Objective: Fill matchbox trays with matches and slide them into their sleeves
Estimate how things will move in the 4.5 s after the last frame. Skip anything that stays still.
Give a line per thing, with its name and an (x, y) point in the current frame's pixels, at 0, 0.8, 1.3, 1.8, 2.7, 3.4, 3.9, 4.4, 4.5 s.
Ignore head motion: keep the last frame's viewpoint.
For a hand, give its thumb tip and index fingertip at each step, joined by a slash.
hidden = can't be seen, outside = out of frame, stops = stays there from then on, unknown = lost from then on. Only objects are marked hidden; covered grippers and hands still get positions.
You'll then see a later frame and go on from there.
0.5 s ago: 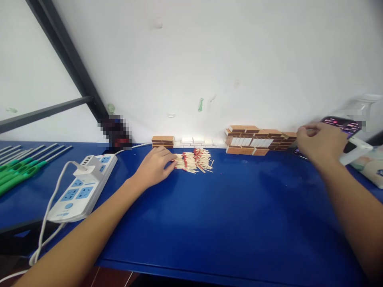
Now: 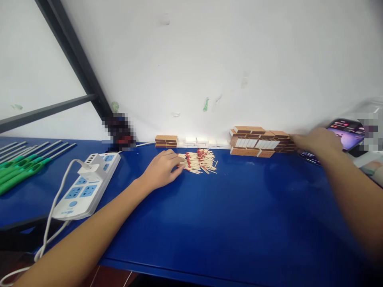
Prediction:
brown matchbox sleeve: (278, 148) (245, 172) (236, 169) stops
white matchbox tray: (191, 140) (191, 139) (197, 164) (202, 190) (201, 188) (203, 186) (202, 185) stops
bunch of red-tipped matches: hidden hidden hidden (205, 153) (201, 183) (203, 189) (202, 188) stops
left hand: (184, 166)/(184, 165) (188, 145)/(189, 141) (193, 168)/(191, 168) (204, 202)/(206, 184) (203, 195)/(203, 169) (205, 198)/(204, 178) (204, 195)/(202, 177) (203, 193)/(202, 176) (202, 192)/(202, 175)

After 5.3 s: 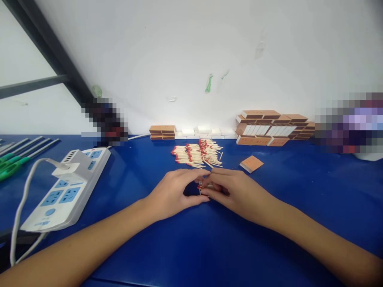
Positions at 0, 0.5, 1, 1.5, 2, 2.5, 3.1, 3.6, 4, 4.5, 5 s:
left hand: (208, 199)/(210, 174) (205, 197)/(212, 174) (208, 200)/(211, 177) (209, 200)/(213, 176) (209, 197)/(210, 174) (210, 201)/(212, 173) (208, 200)/(212, 174) (210, 204)/(211, 174) (209, 200)/(210, 179) (210, 199)/(210, 180) (206, 191)/(205, 165)
right hand: (205, 189)/(213, 194) (208, 191)/(213, 193) (208, 191)/(218, 197) (209, 191)/(211, 195) (216, 174)/(219, 179) (206, 191)/(209, 195) (204, 191)/(215, 199) (208, 185)/(214, 191) (234, 148)/(239, 153) (215, 162)/(221, 166) (219, 163)/(226, 167)

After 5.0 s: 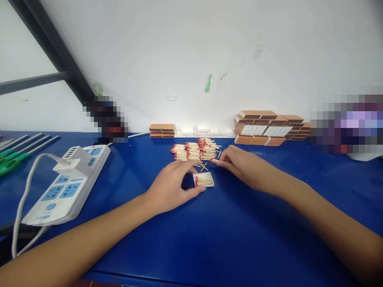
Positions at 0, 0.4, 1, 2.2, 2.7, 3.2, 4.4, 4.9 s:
white matchbox tray: (203, 179) (203, 183) (204, 184) (206, 187) (204, 183) (201, 179) (204, 185) (204, 185)
small pinch of red-tipped matches: (215, 161) (203, 182) (204, 183) hidden hidden hidden hidden hidden
small pinch of red-tipped matches: hidden hidden hidden (211, 160) (205, 168) (201, 166) (204, 183) hidden
left hand: (204, 188)/(203, 163) (204, 191)/(205, 163) (205, 193)/(206, 165) (208, 197)/(208, 170) (206, 191)/(205, 165) (203, 186)/(200, 161) (206, 194)/(207, 165) (206, 194)/(205, 166)
right hand: (217, 162)/(224, 166) (208, 181)/(212, 184) (215, 180)/(218, 186) (216, 162)/(213, 160) (211, 167)/(213, 170) (206, 168)/(209, 169) (209, 178)/(211, 183) (211, 171)/(218, 176)

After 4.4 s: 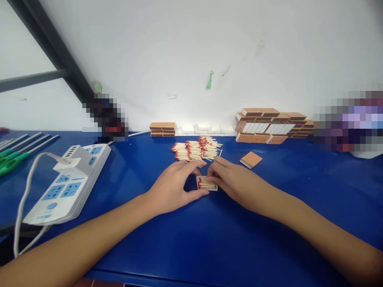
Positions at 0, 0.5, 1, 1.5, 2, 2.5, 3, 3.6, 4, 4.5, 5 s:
white matchbox tray: (206, 183) (206, 183) (208, 184) (209, 190) (202, 179) (202, 178) (196, 175) (200, 180) stops
red-tipped match: hidden hidden hidden hidden hidden hidden hidden (198, 165) (208, 169) (211, 170) (214, 171)
left hand: (208, 192)/(209, 163) (208, 192)/(207, 164) (209, 193)/(208, 165) (207, 199)/(210, 171) (201, 185)/(198, 163) (200, 185)/(199, 162) (195, 181)/(196, 159) (199, 186)/(200, 162) stops
right hand: (210, 176)/(212, 182) (213, 169)/(220, 174) (214, 179)/(220, 185) (201, 165)/(203, 168) (211, 168)/(214, 170) (207, 169)/(210, 172) (198, 163)/(200, 162) (200, 164)/(204, 165) (212, 169)/(218, 170) (215, 169)/(221, 173) (217, 170)/(224, 176)

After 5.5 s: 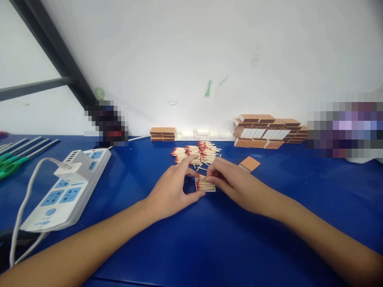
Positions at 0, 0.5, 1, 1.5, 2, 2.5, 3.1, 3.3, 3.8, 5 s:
white matchbox tray: (205, 185) (205, 185) (210, 193) (205, 184) (206, 184) (205, 183) (204, 181) (210, 192) (204, 183) (206, 184)
left hand: (202, 193)/(200, 156) (203, 194)/(202, 159) (207, 203)/(210, 163) (203, 192)/(203, 158) (204, 194)/(204, 159) (204, 190)/(201, 157) (204, 188)/(200, 158) (208, 202)/(210, 168) (203, 190)/(201, 159) (204, 192)/(204, 162)
right hand: (209, 176)/(212, 181) (211, 182)/(212, 184) (206, 169)/(211, 171) (204, 175)/(208, 182) (214, 175)/(198, 170) (211, 163)/(207, 164) (209, 172)/(208, 175) (208, 169)/(199, 167) (210, 175)/(212, 178) (211, 163)/(213, 163)

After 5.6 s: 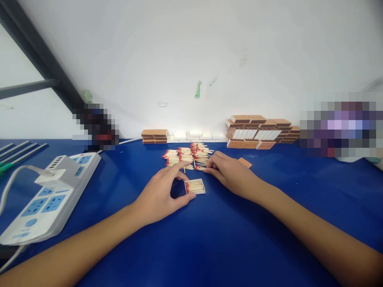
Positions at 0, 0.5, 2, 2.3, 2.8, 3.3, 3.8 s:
small bunch of red-tipped matches: (201, 169) (201, 170) (193, 186) (195, 190) stops
left hand: (193, 194)/(191, 163) (192, 194)/(192, 164) (193, 197)/(193, 164) (196, 201)/(196, 166) stops
right hand: (206, 168)/(210, 170) (208, 169)/(211, 171) (198, 188)/(202, 193) (199, 186)/(200, 190) (201, 184)/(203, 186) stops

